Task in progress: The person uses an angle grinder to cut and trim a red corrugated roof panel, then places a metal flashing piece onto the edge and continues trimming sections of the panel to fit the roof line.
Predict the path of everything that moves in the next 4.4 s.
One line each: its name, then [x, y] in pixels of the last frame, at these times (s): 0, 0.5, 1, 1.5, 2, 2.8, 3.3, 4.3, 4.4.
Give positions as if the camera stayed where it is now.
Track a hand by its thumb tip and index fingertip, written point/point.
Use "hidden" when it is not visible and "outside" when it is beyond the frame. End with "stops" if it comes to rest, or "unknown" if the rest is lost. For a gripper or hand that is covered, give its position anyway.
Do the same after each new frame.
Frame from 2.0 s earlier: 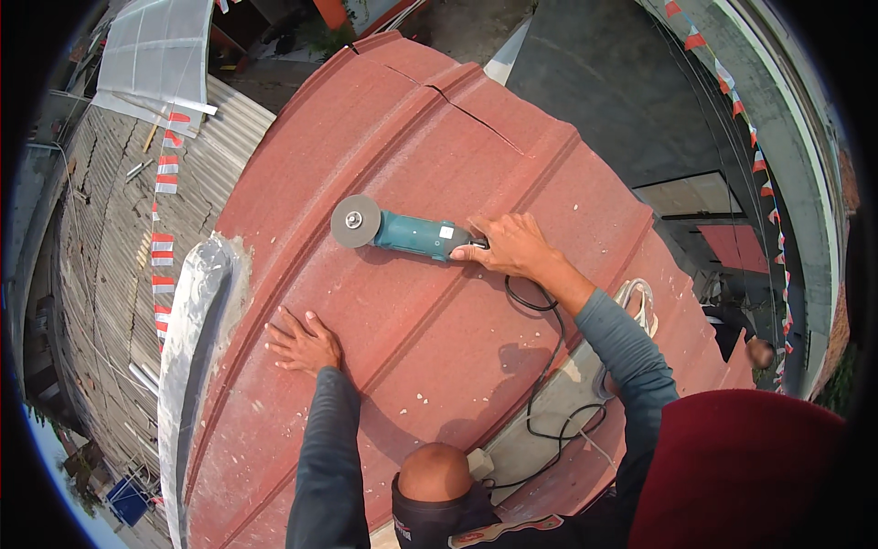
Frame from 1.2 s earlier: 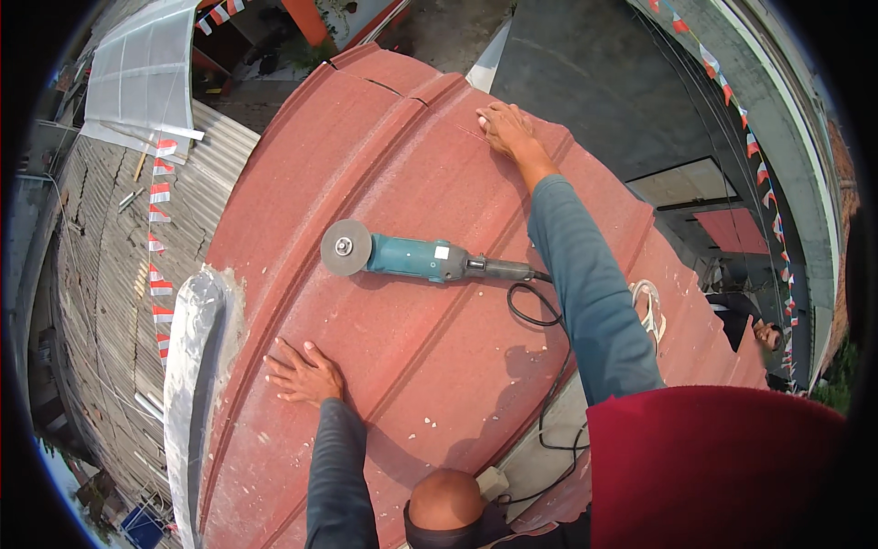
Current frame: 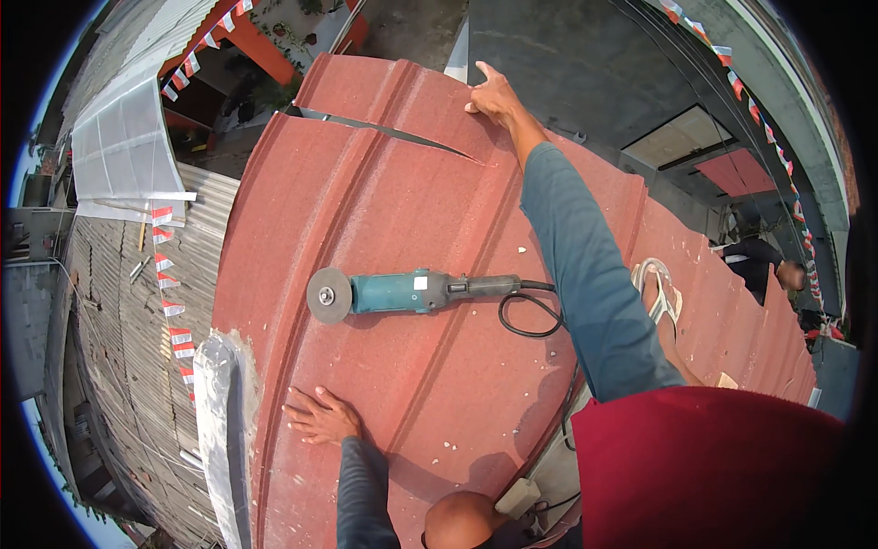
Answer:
teal angle grinder: [399, 291] [399, 291] [399, 291] [399, 291] [402, 285] [338, 352] [424, 401] [510, 205] [508, 206]
partly cut strip of red roof panel: [395, 99] [408, 96] [418, 100] [411, 97] [435, 111] stops
right hand: [473, 102]/[483, 62] [487, 101]/[478, 72] [475, 103]/[468, 77] [458, 140]/[473, 92] [480, 289]/[467, 254] [440, 410]/[471, 380] [515, 456]/[559, 426] [552, 255]/[574, 224] [552, 253]/[573, 222]

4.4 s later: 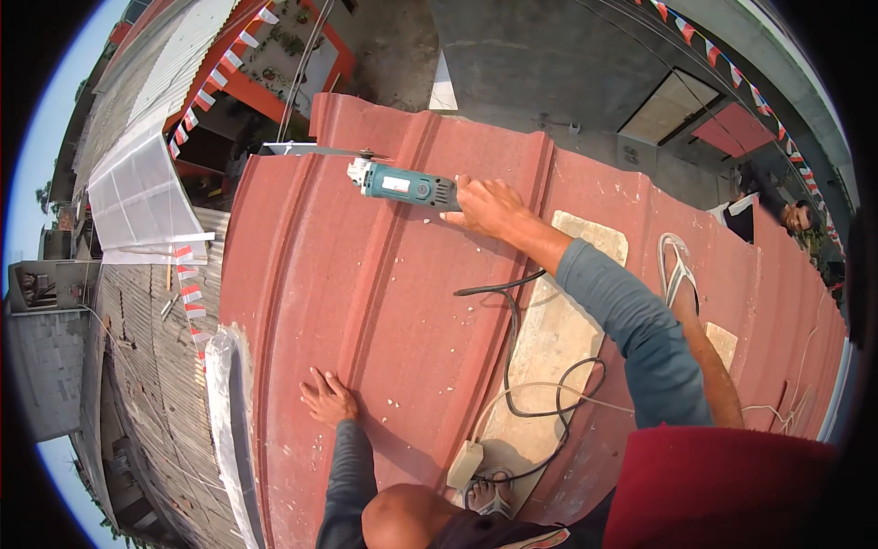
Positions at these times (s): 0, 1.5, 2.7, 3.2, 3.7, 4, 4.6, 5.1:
right hand: [450, 215]/[472, 186] [456, 211]/[472, 191] [456, 212]/[474, 192] [452, 215]/[466, 190] [449, 216]/[466, 196] [451, 212]/[468, 195] [441, 210]/[459, 193] [445, 207]/[453, 191]

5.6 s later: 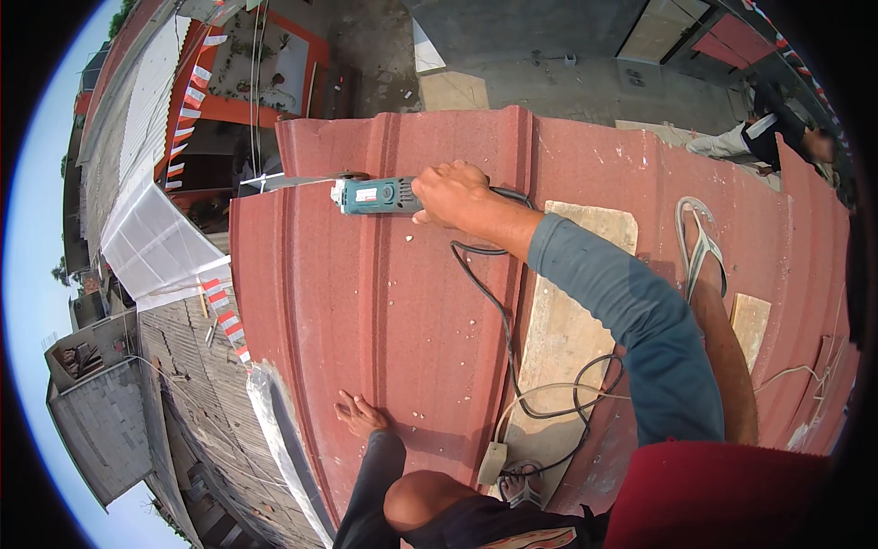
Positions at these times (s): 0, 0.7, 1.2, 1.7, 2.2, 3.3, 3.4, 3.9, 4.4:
teal angle grinder: [379, 196] [384, 195] [392, 197] [402, 197] [414, 197] [433, 198] stops
right hand: [420, 219]/[431, 192] [430, 221]/[440, 196] [439, 225]/[454, 199] [449, 223]/[463, 195] [463, 225]/[482, 198] [482, 226]/[500, 199] stops

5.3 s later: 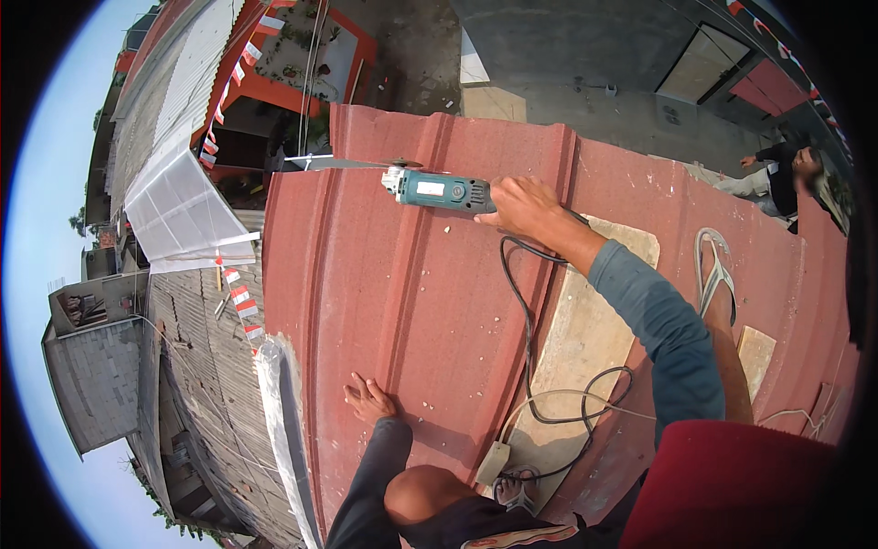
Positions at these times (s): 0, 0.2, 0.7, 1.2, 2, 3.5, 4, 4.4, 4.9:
teal angle grinder: [442, 191] [434, 189] [434, 187] [433, 186] [435, 189] [476, 195] [524, 176] [514, 185] [452, 209]
right hand: [486, 220]/[505, 196] [477, 218]/[493, 195] [477, 213]/[490, 190] [476, 211]/[488, 189] [480, 216]/[494, 194] [521, 228]/[544, 197] [562, 222]/[591, 196] [555, 228]/[583, 202] [502, 243]/[526, 217]

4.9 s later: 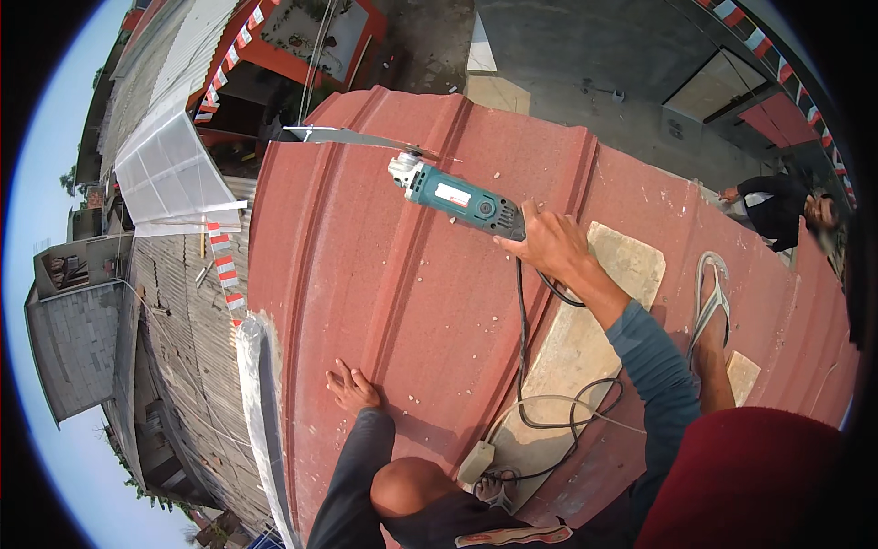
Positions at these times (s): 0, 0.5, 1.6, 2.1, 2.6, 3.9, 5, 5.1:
teal angle grinder: [460, 198] [493, 190] [438, 175] [432, 172] [430, 172] [433, 168] [445, 167] [447, 167]
right hand: [508, 239]/[534, 216] [537, 236]/[563, 213] [479, 213]/[497, 194] [470, 206]/[484, 190] [467, 205]/[479, 190] [479, 198]/[486, 176] [495, 198]/[509, 175] [497, 198]/[512, 176]

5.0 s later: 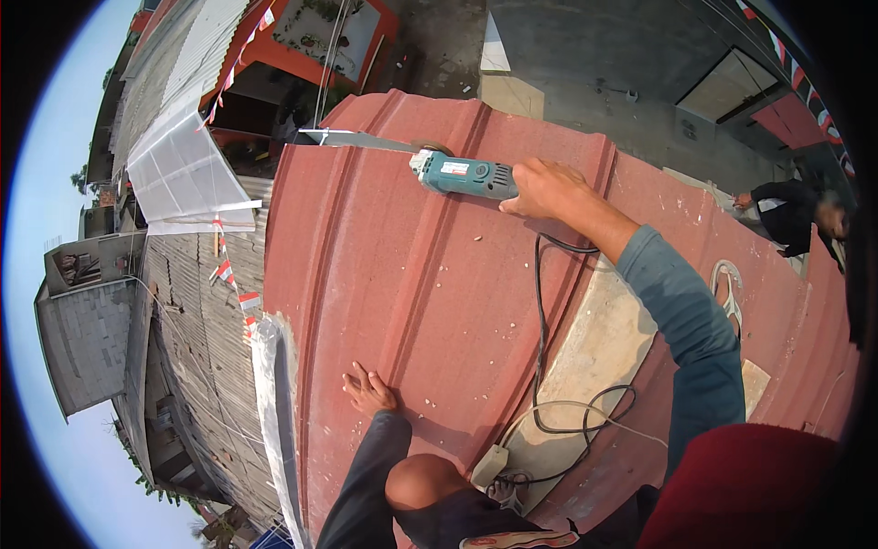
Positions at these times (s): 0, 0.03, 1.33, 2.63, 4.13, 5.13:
teal angle grinder: [464, 176] [467, 176] [455, 178] [448, 182] [523, 161] [608, 252]
left hand: [372, 373]/[355, 363] [372, 373]/[355, 363] [371, 374]/[354, 363] [366, 375]/[349, 364] [374, 371]/[356, 361] [415, 148]/[380, 127]
right hand: [514, 207]/[528, 184] [516, 208]/[530, 185] [495, 214]/[515, 192] [489, 216]/[499, 196] [560, 221]/[590, 202] [610, 316]/[635, 294]

